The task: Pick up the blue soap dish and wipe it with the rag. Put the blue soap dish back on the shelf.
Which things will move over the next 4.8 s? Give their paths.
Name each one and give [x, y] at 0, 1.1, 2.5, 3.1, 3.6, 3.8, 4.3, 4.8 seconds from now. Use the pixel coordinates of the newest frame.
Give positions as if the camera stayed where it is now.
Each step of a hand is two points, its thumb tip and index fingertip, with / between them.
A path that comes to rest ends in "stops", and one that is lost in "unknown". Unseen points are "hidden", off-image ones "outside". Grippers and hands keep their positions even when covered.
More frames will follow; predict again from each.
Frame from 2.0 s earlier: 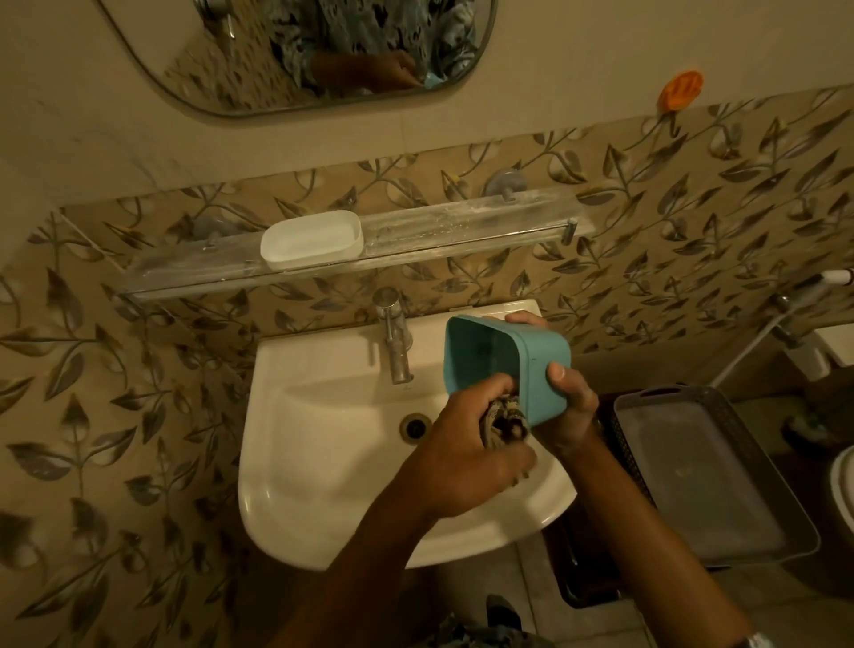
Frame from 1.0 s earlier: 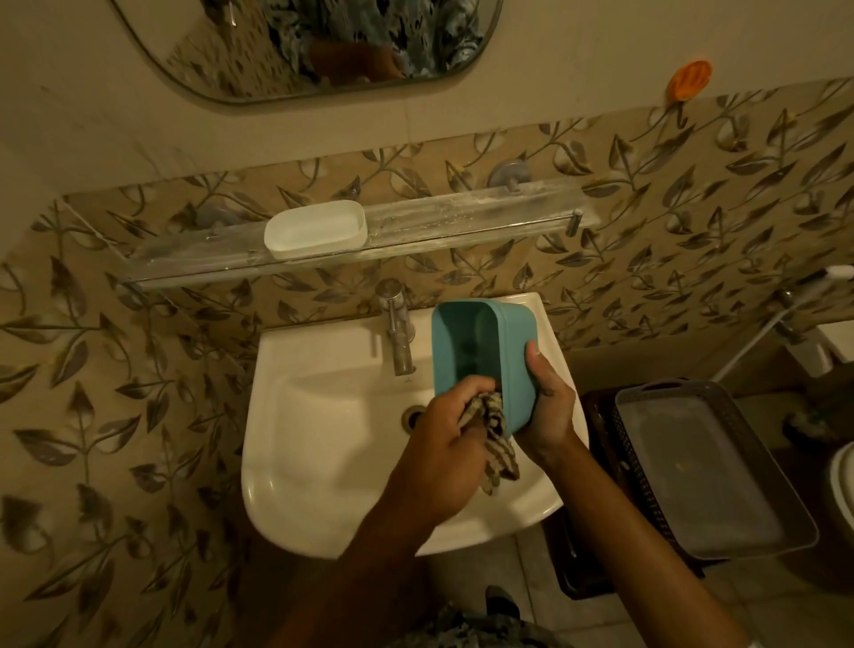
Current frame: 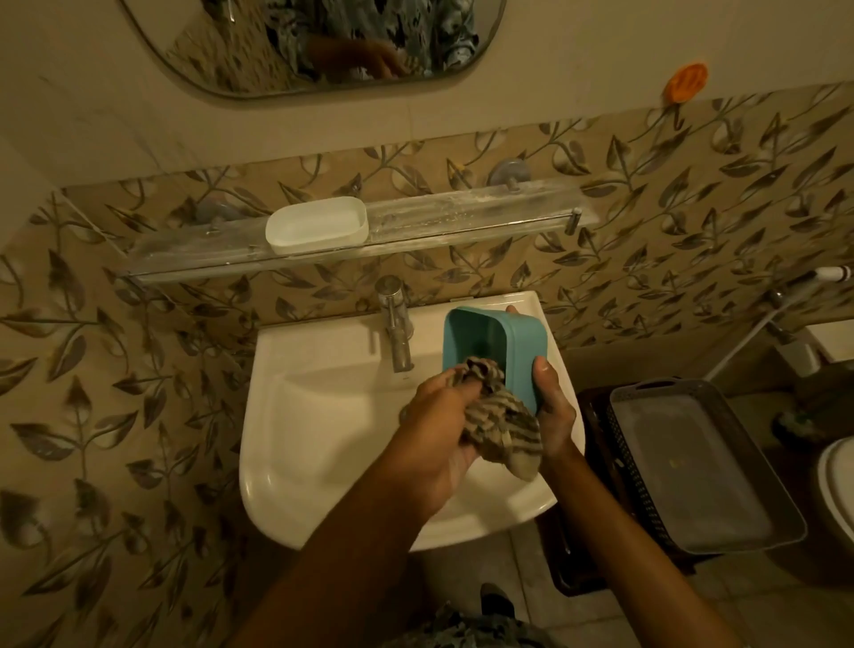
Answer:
blue plastic soap dish: [498, 353] [497, 385] [492, 385] [512, 408] [519, 417] [496, 384] [434, 247] [426, 177]
checkered rag: [500, 421] [484, 402] [470, 434] [329, 324] [348, 316] stops
left hand: [482, 380]/[498, 365] [471, 410]/[495, 379] [465, 424]/[505, 427] [324, 331]/[332, 310] [357, 353]/[376, 336] [379, 351]/[395, 346] [396, 286]/[357, 231] [394, 203]/[368, 139]
right hand: [526, 350]/[498, 329] [535, 362]/[490, 358] [526, 375]/[482, 371] [552, 391]/[515, 383] [562, 401]/[508, 393] [534, 368]/[502, 358] [469, 284]/[494, 229] [447, 209]/[467, 153]

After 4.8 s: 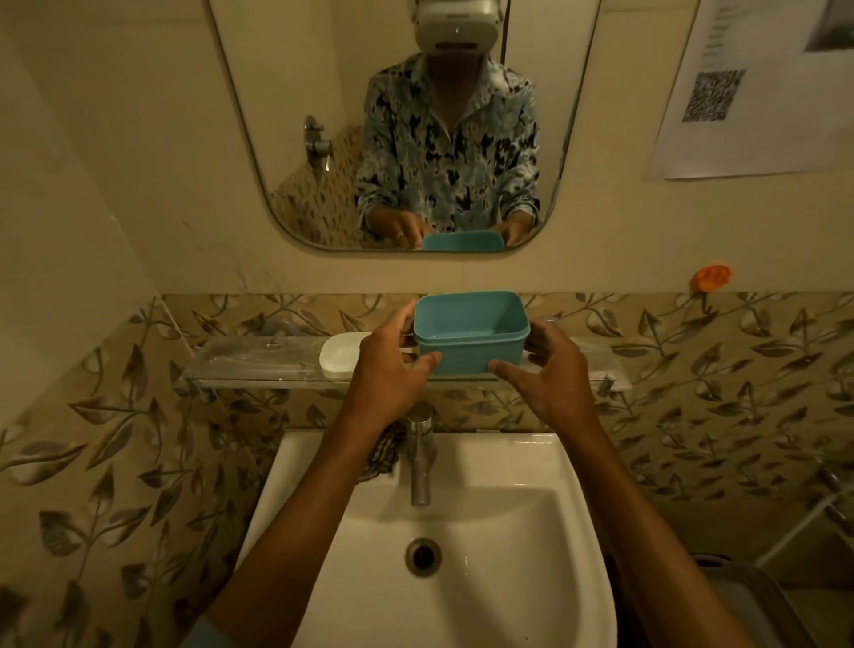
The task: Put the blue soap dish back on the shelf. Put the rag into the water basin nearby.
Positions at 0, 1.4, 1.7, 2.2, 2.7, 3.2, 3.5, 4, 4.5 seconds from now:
checkered rag: [384, 450] [384, 450] [381, 438] [375, 448] [353, 570] [432, 554] [517, 625] outside outside
left hand: [440, 353]/[426, 297] [361, 473]/[367, 461] [377, 471]/[364, 441] [352, 432]/[358, 439] [393, 457]/[387, 484] [405, 539]/[419, 519] [470, 557]/[470, 551] [612, 567]/[603, 571] outside
right hand: [487, 363]/[511, 317] [493, 469]/[504, 442] [486, 593]/[491, 550] [481, 609]/[487, 578] [376, 524]/[394, 471] [490, 501]/[480, 484] [567, 550]/[558, 545] [742, 617]/[763, 641] outside

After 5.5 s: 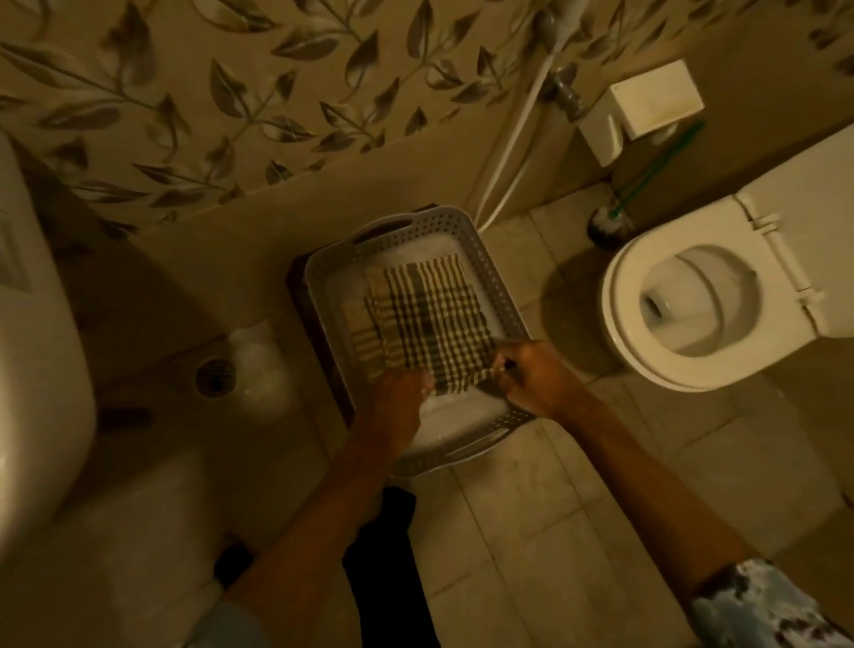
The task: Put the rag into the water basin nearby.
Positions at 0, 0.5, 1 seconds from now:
checkered rag: [424, 325] [425, 342] [425, 343]
left hand: [415, 392]/[425, 386] [436, 420]/[432, 429] [434, 416]/[423, 406]
right hand: [493, 373]/[494, 377] [488, 403]/[486, 389] [478, 415]/[477, 402]

